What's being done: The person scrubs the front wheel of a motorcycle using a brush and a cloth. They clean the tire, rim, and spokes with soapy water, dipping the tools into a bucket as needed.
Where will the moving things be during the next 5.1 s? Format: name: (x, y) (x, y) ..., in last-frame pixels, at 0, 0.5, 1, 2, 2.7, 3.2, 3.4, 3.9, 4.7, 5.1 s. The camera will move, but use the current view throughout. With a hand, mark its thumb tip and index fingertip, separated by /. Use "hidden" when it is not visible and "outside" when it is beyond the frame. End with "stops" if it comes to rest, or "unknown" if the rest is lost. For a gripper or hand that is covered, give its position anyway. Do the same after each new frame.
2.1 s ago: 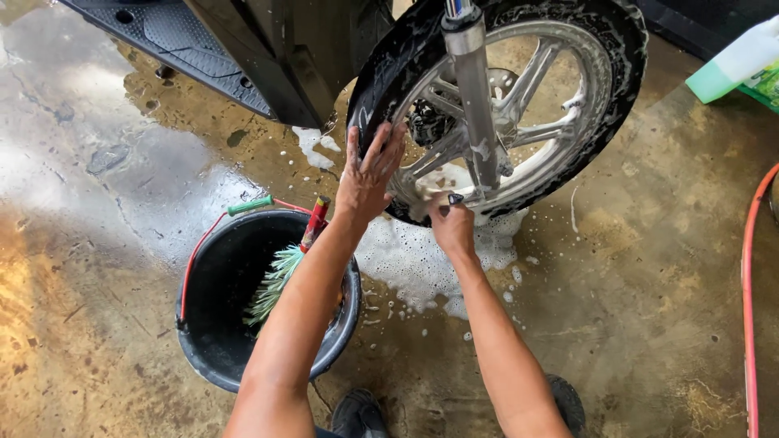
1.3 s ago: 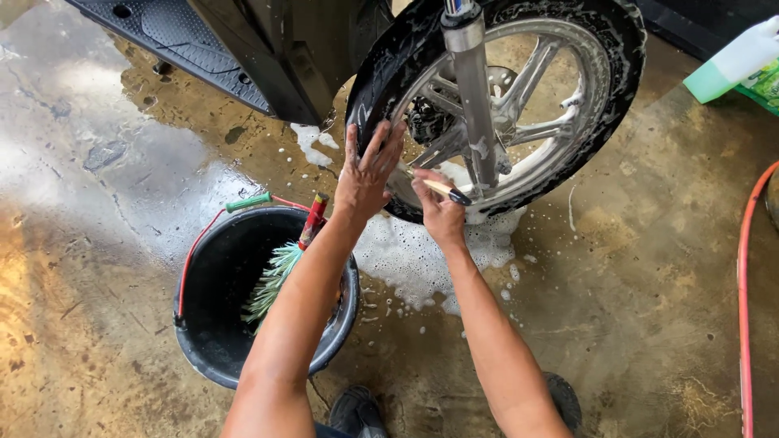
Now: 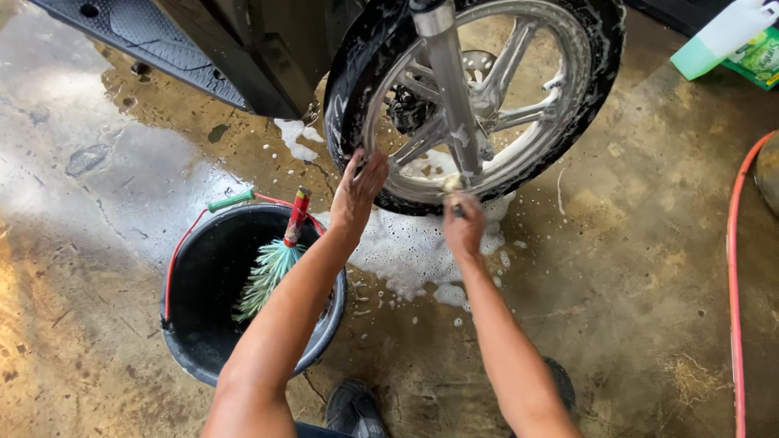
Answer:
small wooden paintbrush with black-tipped handle: (455, 196) (470, 197) (494, 188) (465, 191) (414, 185) (423, 200) (409, 175) (410, 193) (480, 197) (491, 194)
left hand: (368, 198)/(385, 169) (368, 200)/(387, 177) (370, 207)/(389, 183) (361, 199)/(385, 174) (364, 194)/(374, 140) (363, 175)/(360, 125) (358, 159)/(350, 111) (358, 170)/(351, 134) (394, 229)/(405, 192) (405, 233)/(421, 195)
right hand: (444, 196)/(447, 192) (463, 199)/(465, 193) (489, 185)/(489, 181) (465, 192)/(466, 186) (406, 185)/(409, 176) (412, 203)/(414, 191) (392, 171)/(393, 157) (393, 190)/(396, 177) (478, 200)/(479, 191) (487, 191)/(488, 189)

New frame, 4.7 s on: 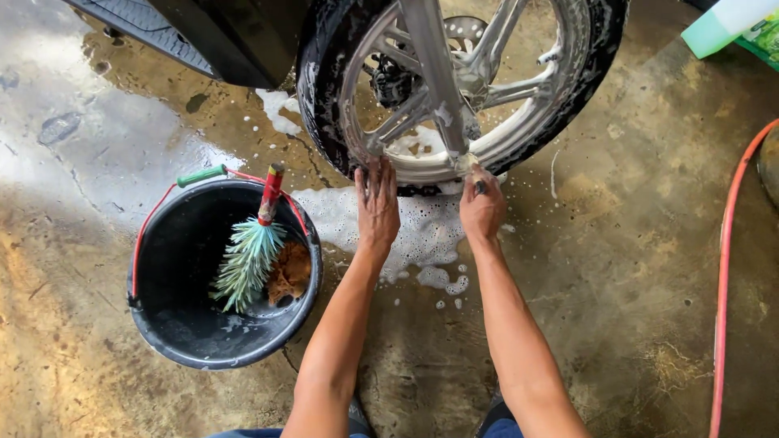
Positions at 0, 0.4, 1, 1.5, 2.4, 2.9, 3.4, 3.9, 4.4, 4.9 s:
small wooden paintbrush with black-tipped handle: (472, 174) (483, 170) (446, 179) (472, 168) (489, 162) (459, 174) (457, 172) (456, 179) (452, 179) (500, 160)
left hand: (382, 206)/(393, 167) (394, 211)/(411, 171) (404, 214)/(414, 172) (406, 216)/(415, 172) stops
right hand: (470, 177)/(471, 168) (478, 168)/(480, 165) (430, 178)/(435, 182) (463, 168)/(465, 159) (487, 162)/(488, 156) (452, 174)/(454, 164) (450, 168)/(448, 162) (450, 179)/(451, 167) (448, 180)/(446, 171) (495, 154)/(496, 152)

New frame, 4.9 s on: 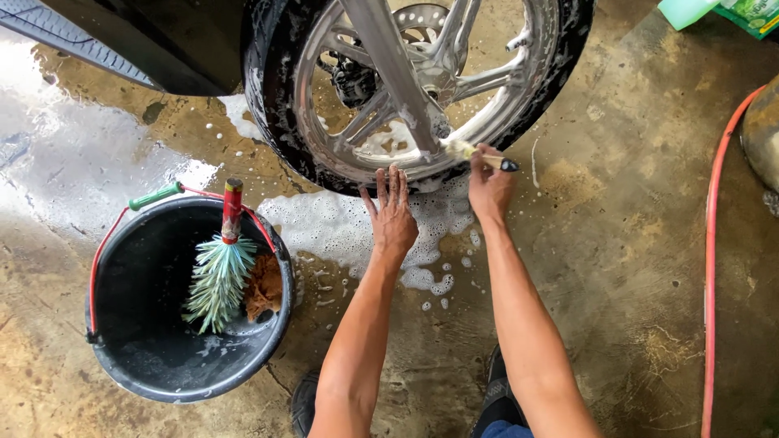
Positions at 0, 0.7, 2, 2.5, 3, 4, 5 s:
small wooden paintbrush with black-tipped handle: (483, 157) (494, 147) (459, 173) (476, 150) (497, 132) (499, 111) (454, 148)
left hand: (393, 220)/(400, 172) (395, 221)/(400, 173) (391, 221)/(401, 174) (392, 219)/(398, 174) (390, 213)/(408, 171) (394, 213)/(417, 169) (394, 215)/(418, 169)
right hand: (478, 151)/(479, 148) (483, 148)/(487, 140) (444, 168)/(445, 166) (462, 151)/(465, 142) (491, 130)/(495, 126) (492, 112)/(498, 102) (451, 149)/(453, 145)

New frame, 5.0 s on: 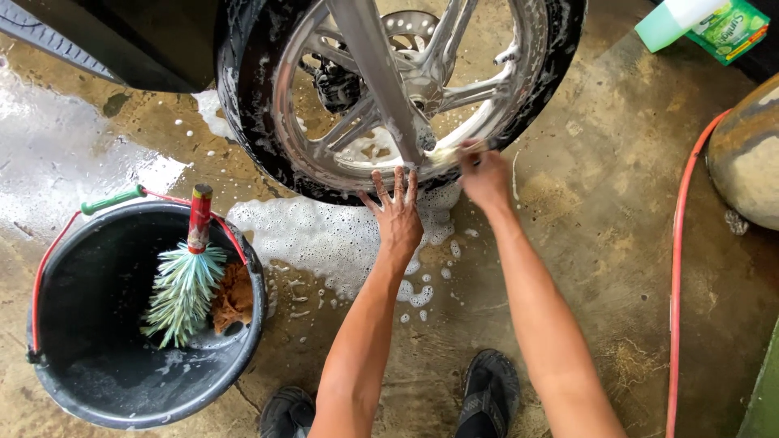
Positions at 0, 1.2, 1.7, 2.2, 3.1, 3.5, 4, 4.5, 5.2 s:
small wooden paintbrush with black-tipped handle: (455, 153) (477, 153) (442, 172) (412, 179) (369, 197) (420, 208) (461, 189) (446, 186) (508, 155)
left hand: (389, 217)/(415, 172) (388, 218)/(406, 173) (365, 220)/(382, 175) (333, 220)/(350, 172) (316, 219)/(330, 168) (324, 221)/(340, 171) (330, 222)/(343, 175) (357, 218)/(380, 178) (374, 216)/(406, 181)
right hand: (453, 154)/(455, 150) (465, 155)/(467, 148) (432, 175)/(433, 167) (404, 179)/(405, 170) (354, 194)/(356, 180) (412, 198)/(416, 191) (452, 180)/(456, 173) (433, 177)/(435, 172) (498, 146)/(506, 135)

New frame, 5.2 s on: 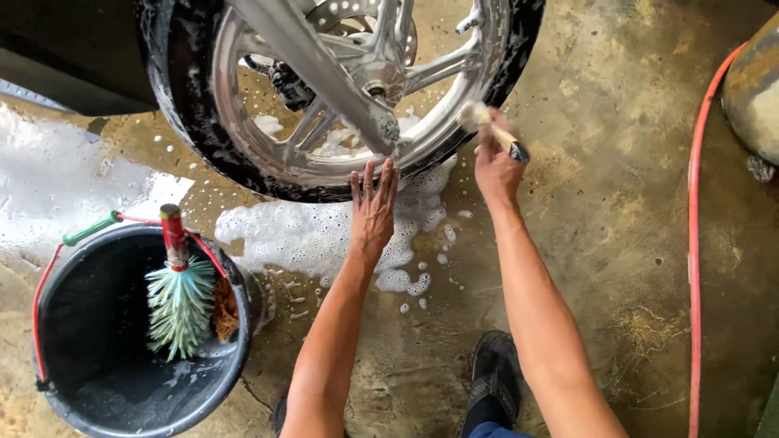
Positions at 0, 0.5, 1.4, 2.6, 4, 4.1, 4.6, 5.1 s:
small wooden paintbrush with black-tipped handle: (498, 133) (497, 118) (499, 97) (446, 86) (435, 110) (442, 102) (436, 114) (444, 50)
left hand: (369, 208)/(397, 169) (395, 208)/(412, 169) (398, 134)/(401, 85) (366, 119)/(361, 78) stops
right hand: (486, 123)/(493, 111) (482, 113)/(481, 109) (490, 102)/(486, 90) (441, 99)/(441, 91) (431, 121)/(433, 122) (445, 98)/(441, 101) (444, 126)/(427, 108) (451, 33)/(421, 13)

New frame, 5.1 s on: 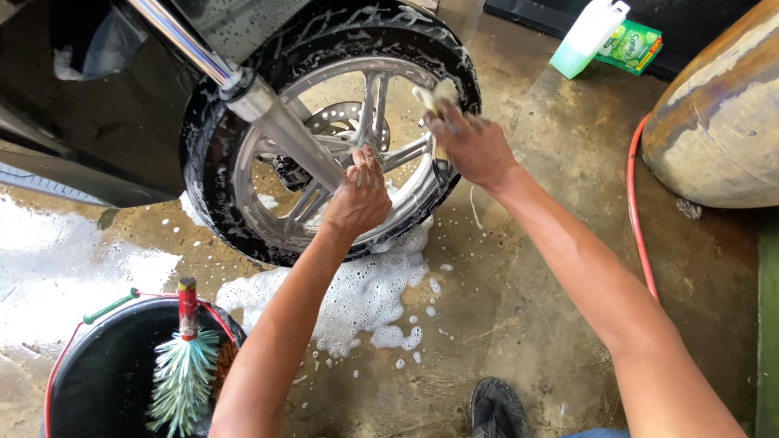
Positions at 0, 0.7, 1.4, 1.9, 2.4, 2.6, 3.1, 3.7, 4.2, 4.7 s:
small wooden paintbrush with black-tipped handle: (441, 131) (448, 144) (434, 120) (449, 119) (428, 119) (470, 145) (451, 143) (418, 111) (420, 114) (431, 118)
left hand: (377, 185)/(371, 156) (382, 188)/(375, 159) (378, 191)/(374, 164) (377, 188)/(370, 164) (379, 191)/(370, 169) (388, 197)/(368, 167) (334, 147)/(316, 116) (314, 127)/(284, 69) (310, 125)/(285, 74) (311, 124)/(291, 75)
right hand: (444, 119)/(422, 109) (458, 156)/(436, 136) (431, 115)/(414, 98) (441, 124)/(437, 101) (420, 115)/(407, 100) (463, 143)/(460, 124) (454, 138)/(448, 124) (407, 116)/(399, 84) (403, 122)/(402, 103) (420, 113)/(419, 97)

